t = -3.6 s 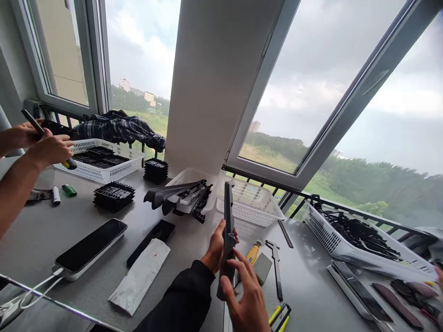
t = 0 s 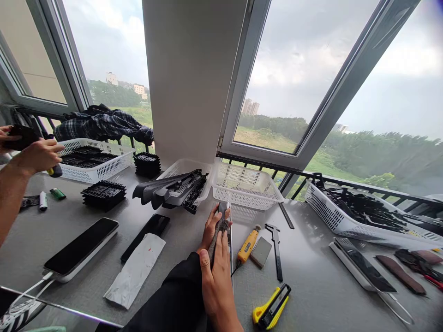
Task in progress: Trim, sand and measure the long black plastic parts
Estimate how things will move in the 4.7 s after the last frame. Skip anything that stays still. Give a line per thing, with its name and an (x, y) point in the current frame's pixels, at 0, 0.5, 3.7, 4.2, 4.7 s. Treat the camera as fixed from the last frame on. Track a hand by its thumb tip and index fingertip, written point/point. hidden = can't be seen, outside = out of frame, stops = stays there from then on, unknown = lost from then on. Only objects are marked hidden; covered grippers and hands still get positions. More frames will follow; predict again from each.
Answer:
long black plastic part: (218, 235) (214, 269) (216, 287) (219, 288) (214, 290)
gray sandpaper sheet: (223, 227) (217, 241) hidden hidden (223, 276)
left hand: (219, 213)/(219, 204) (218, 211)/(219, 203) (221, 208)/(216, 204) (228, 214)/(219, 203) (229, 215)/(221, 204)
right hand: (204, 249)/(217, 231) (203, 273)/(211, 247) unknown

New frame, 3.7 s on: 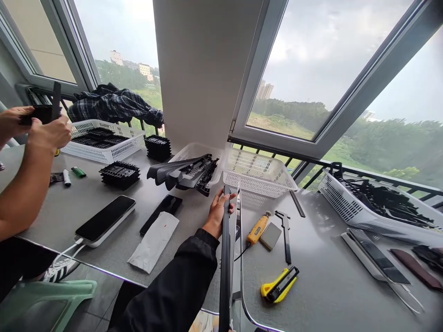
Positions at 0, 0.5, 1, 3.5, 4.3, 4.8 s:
long black plastic part: (226, 263) (228, 264) (224, 266) hidden hidden (239, 265)
gray sandpaper sheet: hidden hidden (235, 254) (227, 231) stops
black caliper: (286, 235) (286, 235) (286, 235) (286, 230) (301, 233) (266, 262)
left hand: (231, 193)/(226, 189) (239, 198)/(229, 187) (240, 199)/(232, 189) unknown

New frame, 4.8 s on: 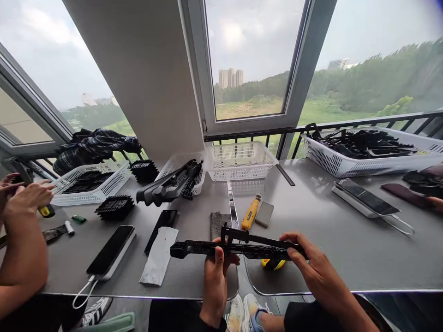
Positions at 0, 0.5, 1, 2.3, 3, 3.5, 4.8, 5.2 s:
long black plastic part: (235, 250) (238, 250) (242, 253) (237, 251) (244, 252) stops
black caliper: (258, 240) (257, 243) (261, 253) (257, 249) (260, 245) (256, 243) (254, 246) (252, 248)
left hand: (219, 245)/(225, 241) (226, 246)/(231, 240) (232, 249)/(235, 243) (222, 252)/(229, 242) (240, 254)/(238, 245) (237, 255)/(239, 244) (230, 250)/(238, 250) (230, 250)/(238, 249)
right hand: (288, 245)/(280, 241) (275, 250)/(270, 246) (273, 252)/(270, 257) (280, 253)/(284, 259) (266, 249)/(266, 253) (258, 247)/(254, 241) (252, 247)/(243, 238) (250, 249)/(241, 238)

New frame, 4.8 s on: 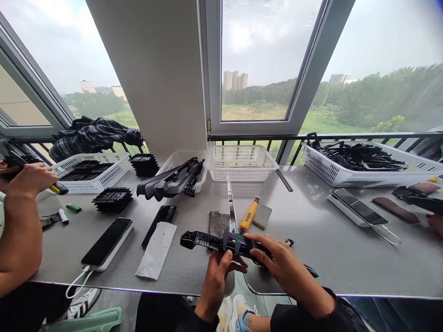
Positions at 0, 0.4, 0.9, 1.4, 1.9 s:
long black plastic part: (246, 249) (245, 250) (225, 246) (229, 248) (229, 247)
black caliper: (256, 246) (253, 248) (286, 249) (279, 255) (277, 254)
left hand: (229, 250)/(236, 250) (229, 249)/(236, 249) (205, 238)/(215, 237) stops
right hand: (250, 248)/(241, 239) (248, 250)/(239, 239) (287, 253)/(277, 241) (277, 258)/(267, 246) (275, 259)/(265, 247)

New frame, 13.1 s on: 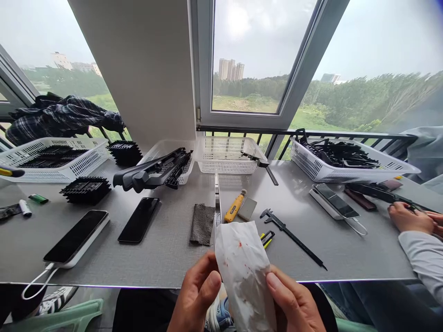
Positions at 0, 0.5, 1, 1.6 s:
white paper tissue: (244, 275) (239, 284) (234, 282) (233, 285)
left hand: (220, 270)/(236, 260) (223, 267)/(227, 255) (217, 265)/(225, 264) (226, 275)/(225, 285)

